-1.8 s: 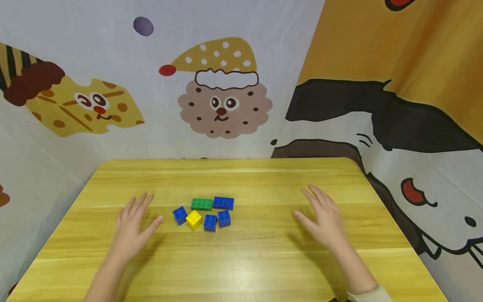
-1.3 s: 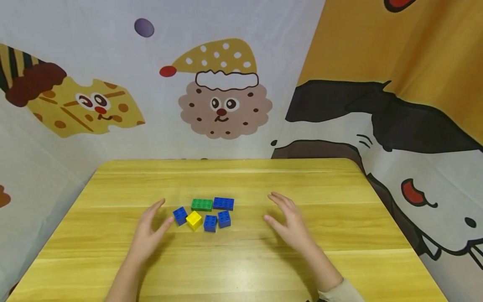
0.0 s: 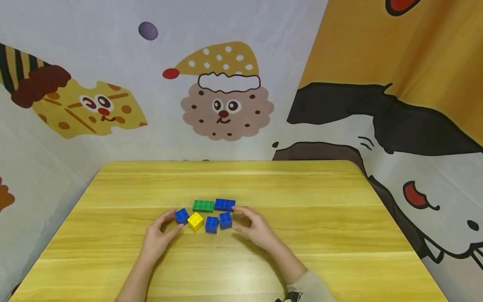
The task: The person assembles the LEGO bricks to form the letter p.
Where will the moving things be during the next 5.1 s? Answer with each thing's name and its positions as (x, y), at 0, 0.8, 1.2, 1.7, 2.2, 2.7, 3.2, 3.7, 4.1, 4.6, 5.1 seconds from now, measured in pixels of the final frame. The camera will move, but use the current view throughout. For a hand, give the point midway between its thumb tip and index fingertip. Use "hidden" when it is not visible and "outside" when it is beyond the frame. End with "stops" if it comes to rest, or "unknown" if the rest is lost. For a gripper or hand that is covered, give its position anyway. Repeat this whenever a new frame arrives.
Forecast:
blue square LEGO brick: (182, 216) (181, 217) (181, 217) (179, 212) (184, 208) (203, 212) (221, 215) (236, 216) (242, 217) (248, 217) (257, 215)
blue square LEGO brick: (226, 221) (226, 221) (226, 221) (227, 221) (232, 223) (239, 223) (246, 226) (254, 227) (258, 227) stops
left hand: (180, 219) (179, 218) (178, 218) (175, 214) (181, 210) (199, 214) (218, 215) (233, 216) (240, 217) (247, 217) (255, 216)
right hand: (233, 219) (228, 219) (229, 221) (231, 221) (236, 223) (243, 226) (251, 228) (259, 229) (264, 230) stops

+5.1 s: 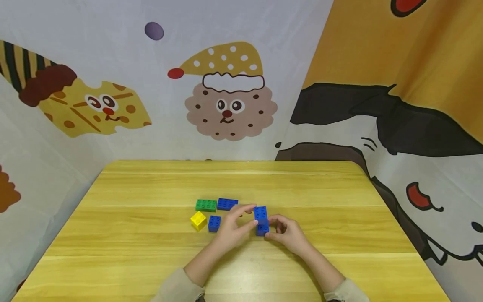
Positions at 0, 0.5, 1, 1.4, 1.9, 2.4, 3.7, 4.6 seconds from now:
left hand: (258, 216) (262, 219) (263, 223) (263, 224) (265, 224) (264, 223) (241, 215) (205, 200)

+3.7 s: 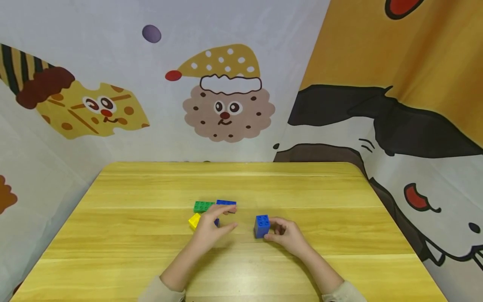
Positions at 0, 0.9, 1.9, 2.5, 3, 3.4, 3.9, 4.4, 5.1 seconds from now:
green rectangular LEGO plate: (204, 206) (204, 206) (204, 206) (204, 207) (202, 206) (200, 206) (200, 202) (202, 195) (217, 197)
left hand: (239, 217) (203, 202) (195, 205) (198, 206) (197, 206) (196, 206) (194, 203) (196, 198) (211, 200)

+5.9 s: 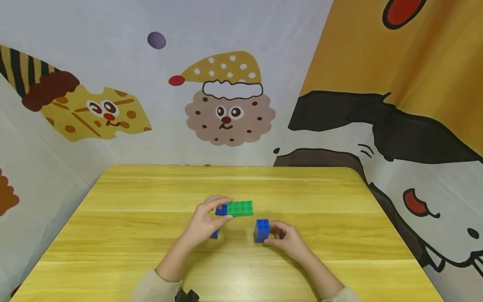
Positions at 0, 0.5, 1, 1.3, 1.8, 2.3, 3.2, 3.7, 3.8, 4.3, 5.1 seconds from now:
green rectangular LEGO plate: (240, 209) (256, 212) (266, 215) (270, 218) (271, 220) stops
left hand: (234, 209) (250, 213) (261, 216) (265, 219) (265, 222) stops

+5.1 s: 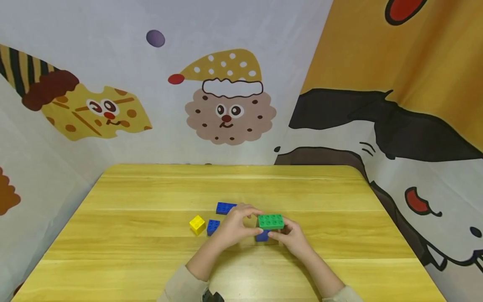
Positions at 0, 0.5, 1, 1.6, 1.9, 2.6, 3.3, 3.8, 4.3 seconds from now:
yellow square LEGO brick: (197, 225) (197, 225) (197, 225) (197, 225) (197, 225) (199, 226) (197, 225) (200, 222) (210, 222)
left hand: (265, 223) (245, 219) (221, 220) (203, 224) (199, 224) (198, 225) (197, 225) (198, 221) (208, 222)
right hand: (269, 229) (271, 229) (274, 226) (277, 222) stops

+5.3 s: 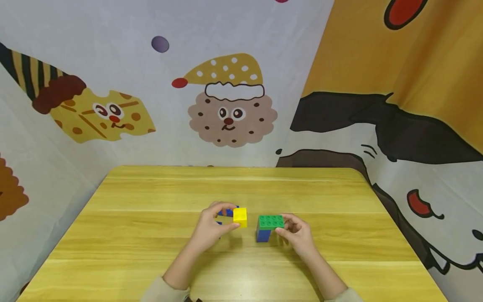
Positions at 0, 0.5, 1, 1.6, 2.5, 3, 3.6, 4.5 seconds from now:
yellow square LEGO brick: (240, 217) (254, 212) (262, 213) (266, 215) stops
left hand: (240, 218) (254, 213) (263, 214) (266, 216) (267, 217) (265, 217) (246, 220) (219, 224)

